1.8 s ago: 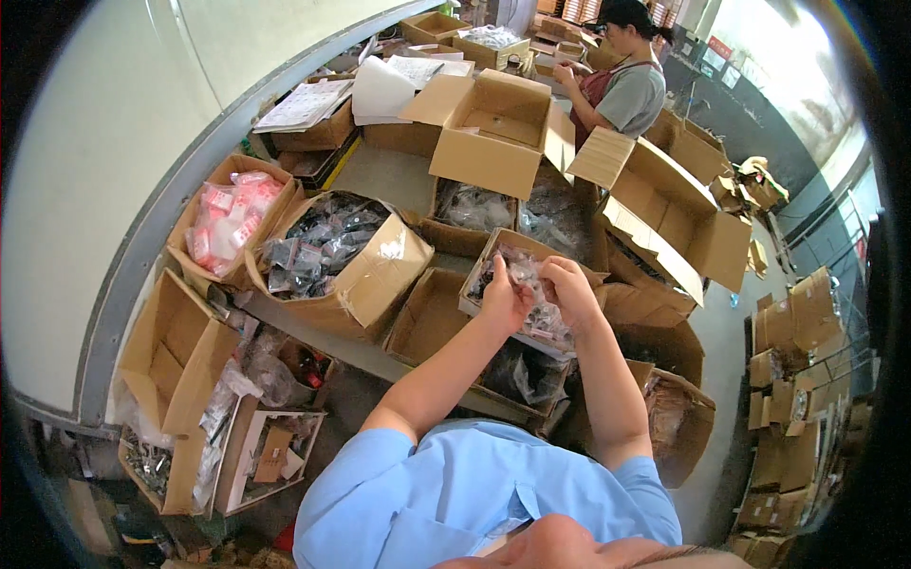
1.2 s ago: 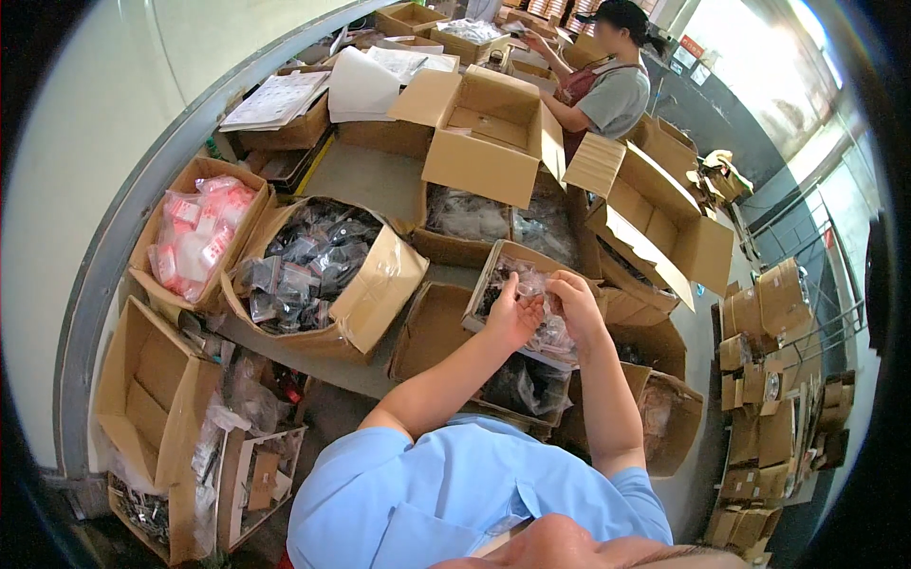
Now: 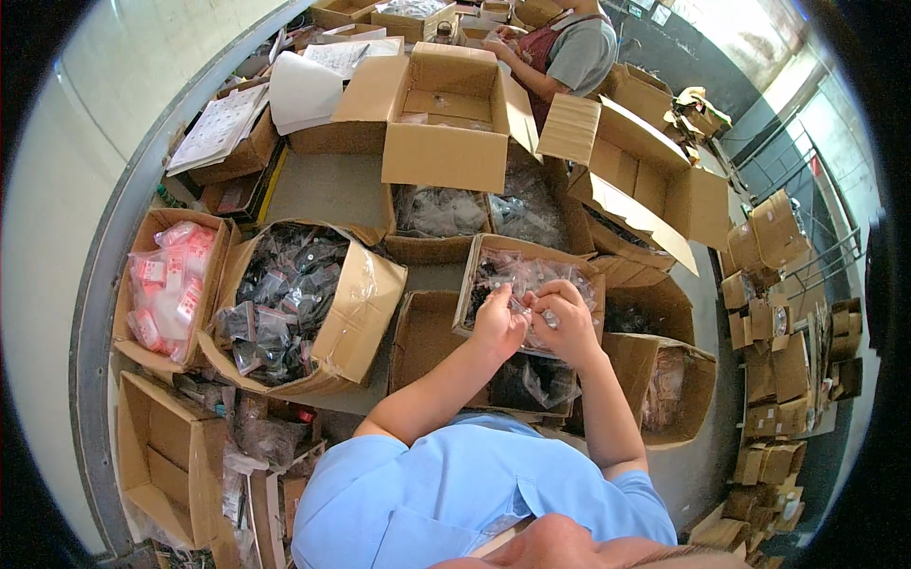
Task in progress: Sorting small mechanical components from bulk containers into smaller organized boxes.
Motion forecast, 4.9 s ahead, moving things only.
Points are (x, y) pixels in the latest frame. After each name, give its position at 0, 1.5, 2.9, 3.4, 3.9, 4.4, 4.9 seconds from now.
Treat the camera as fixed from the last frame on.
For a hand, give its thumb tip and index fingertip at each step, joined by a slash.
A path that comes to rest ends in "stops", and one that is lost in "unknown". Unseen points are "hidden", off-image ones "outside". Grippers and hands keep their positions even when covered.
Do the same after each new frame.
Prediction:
small clear zip bag of parts: (521, 304) (532, 312) (506, 384) (507, 385) (513, 389) (515, 389) (528, 387)
left hand: (503, 285)/(514, 284) (521, 298)/(540, 304) (518, 396)/(518, 387) (518, 397)/(514, 391) (526, 403)/(519, 397) (528, 402)/(521, 398) (535, 401)/(526, 395)
right hand: (533, 319)/(536, 308) (553, 335)/(556, 324) (534, 391)/(530, 390) (560, 384)/(553, 369) (573, 378)/(562, 367) (563, 378)/(559, 367) (562, 382)/(559, 372)

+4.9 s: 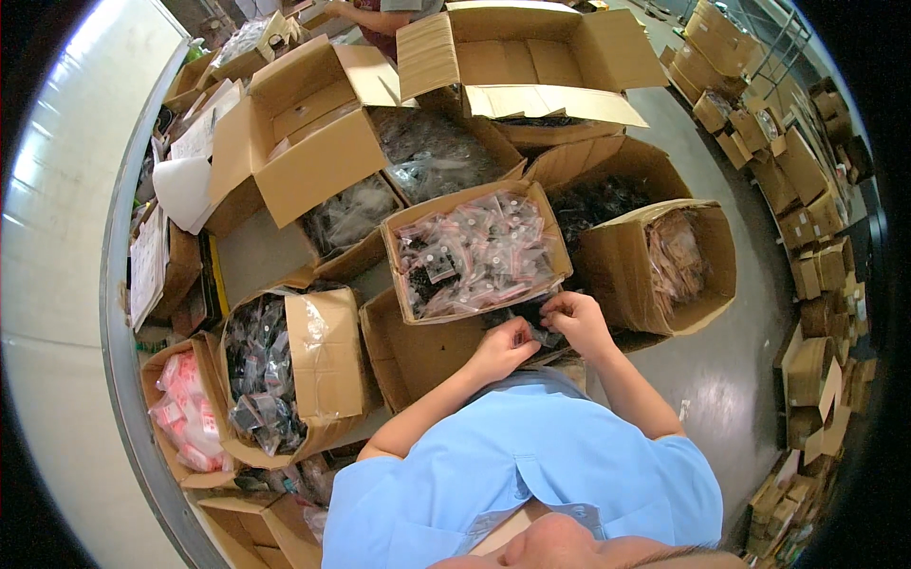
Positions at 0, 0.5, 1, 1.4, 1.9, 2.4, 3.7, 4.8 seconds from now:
small clear zip bag of parts: (524, 334) (525, 340) (520, 341) (516, 348) (494, 320) (289, 96) hidden hidden
left hand: (538, 345)/(526, 342) (542, 351)/(545, 334) (543, 363)/(548, 323) (515, 321)/(515, 329) (489, 292)/(487, 300) (280, 126)/(279, 121) (473, 255)/(472, 252) (451, 247)/(464, 256)
right hand: (556, 312)/(549, 303) (536, 341)/(524, 328) (536, 345)/(536, 334) (519, 327)/(525, 325) (515, 308)/(524, 310) (535, 310)/(544, 312) (492, 277)/(490, 252) (486, 267)/(492, 274)

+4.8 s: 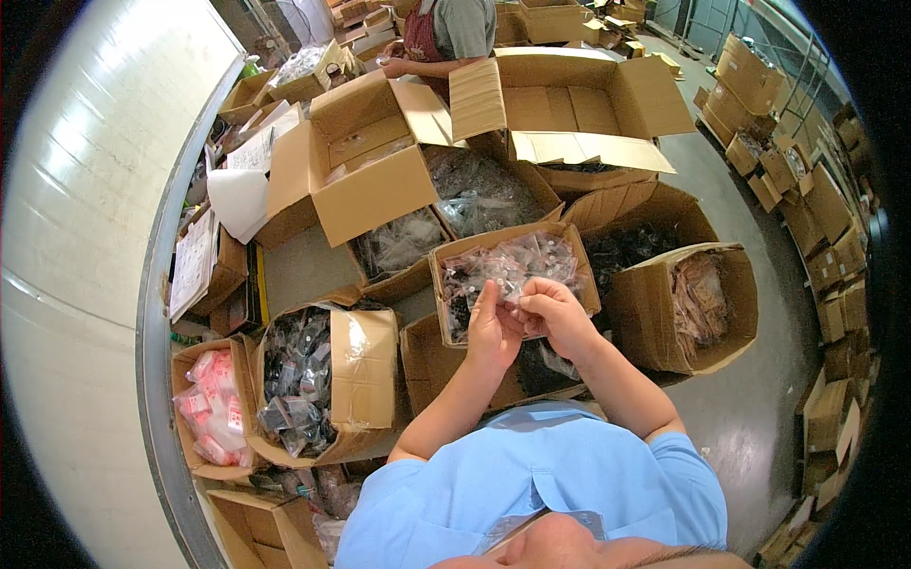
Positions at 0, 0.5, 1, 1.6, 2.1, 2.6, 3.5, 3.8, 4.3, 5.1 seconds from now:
small clear zip bag of parts: (511, 294) (504, 292) (497, 303) (536, 350) (557, 367) (557, 361) (537, 358) (566, 369) (559, 363) (549, 349)
left hand: (491, 279)/(503, 288) (464, 284)/(514, 278) (469, 288)/(483, 289) (545, 350)/(549, 348) (563, 383)/(558, 375) (570, 373)/(572, 366) (553, 364)/(546, 364) (568, 383)/(565, 372) (570, 377)/(576, 366) (542, 333)/(540, 336)
right hand: (522, 298)/(527, 304) (515, 301)/(519, 309) (557, 359)/(555, 356) (561, 357)/(558, 357) (569, 363)/(564, 354) (571, 357)/(566, 346) (575, 352)/(567, 344) (570, 360)/(568, 351) (567, 378)/(564, 368) (565, 351)/(570, 347)

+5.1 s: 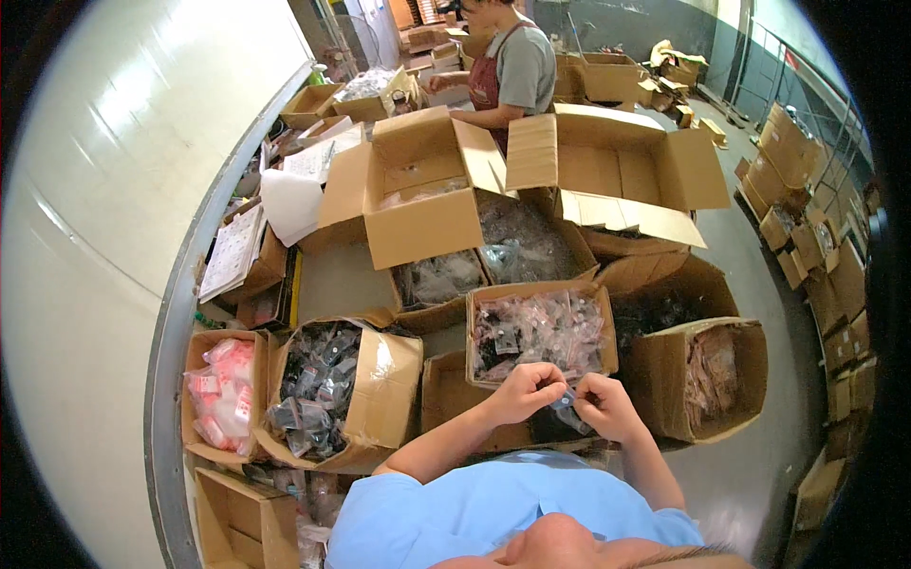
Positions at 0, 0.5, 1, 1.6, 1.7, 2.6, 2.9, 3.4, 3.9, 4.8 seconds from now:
small clear zip bag of parts: (564, 400) (390, 160) hidden hidden hidden hidden hidden hidden hidden hidden
small clear zip bag of parts: hidden hidden hidden (535, 325) (544, 344) (539, 375) (541, 372) (523, 364) (524, 351) (533, 401)
left hand: (560, 384)/(558, 387) (420, 185)/(423, 185) (530, 330)/(529, 305) (537, 331)/(533, 322) (547, 346)/(539, 340) (524, 355)/(522, 367) (516, 349)/(519, 364) (499, 342)/(513, 355) (485, 336)/(530, 330) (548, 407)/(542, 409)
right hand: (578, 404)/(584, 400) (593, 397)/(598, 397) (579, 405)/(585, 402) (565, 408)/(570, 401) (568, 397)/(573, 386) (556, 379)/(554, 385) (556, 372)/(555, 376) (539, 360)/(539, 367) (542, 355)/(540, 362) (566, 398)/(563, 386)

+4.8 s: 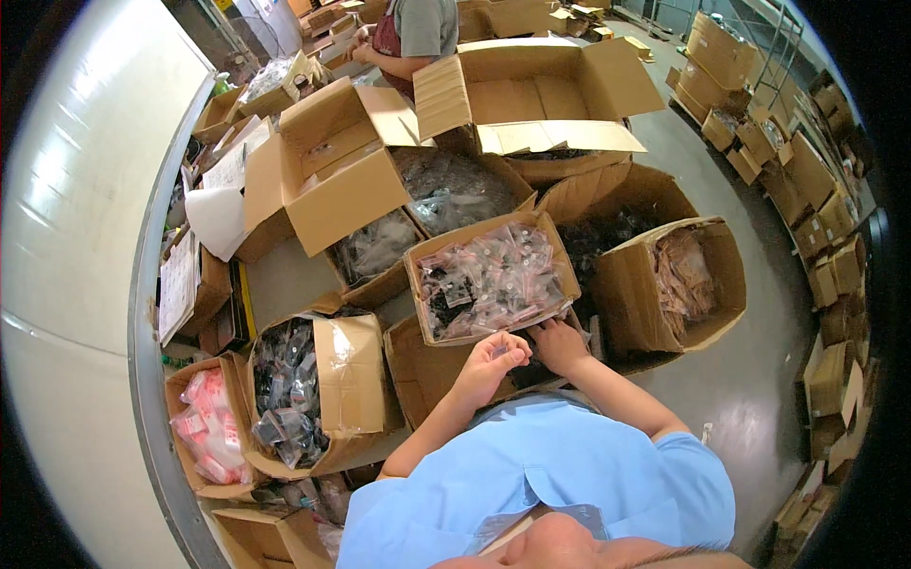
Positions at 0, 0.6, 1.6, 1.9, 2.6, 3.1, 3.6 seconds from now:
small clear zip bag of parts: (501, 349) (523, 356) (542, 354) (544, 351) (532, 349) (334, 138) hidden
left hand: (518, 351)/(512, 354) (541, 364)/(529, 364) (558, 373)/(564, 355) (555, 367)/(556, 343) (519, 328)/(513, 330) (348, 157)/(344, 153) (458, 297)/(456, 286)
right hand: (538, 335)/(533, 324) (567, 333)/(554, 325) (556, 358)/(546, 347) (558, 357)/(560, 348) (552, 354)/(557, 350) (554, 345)/(559, 348) (543, 350)/(547, 347)

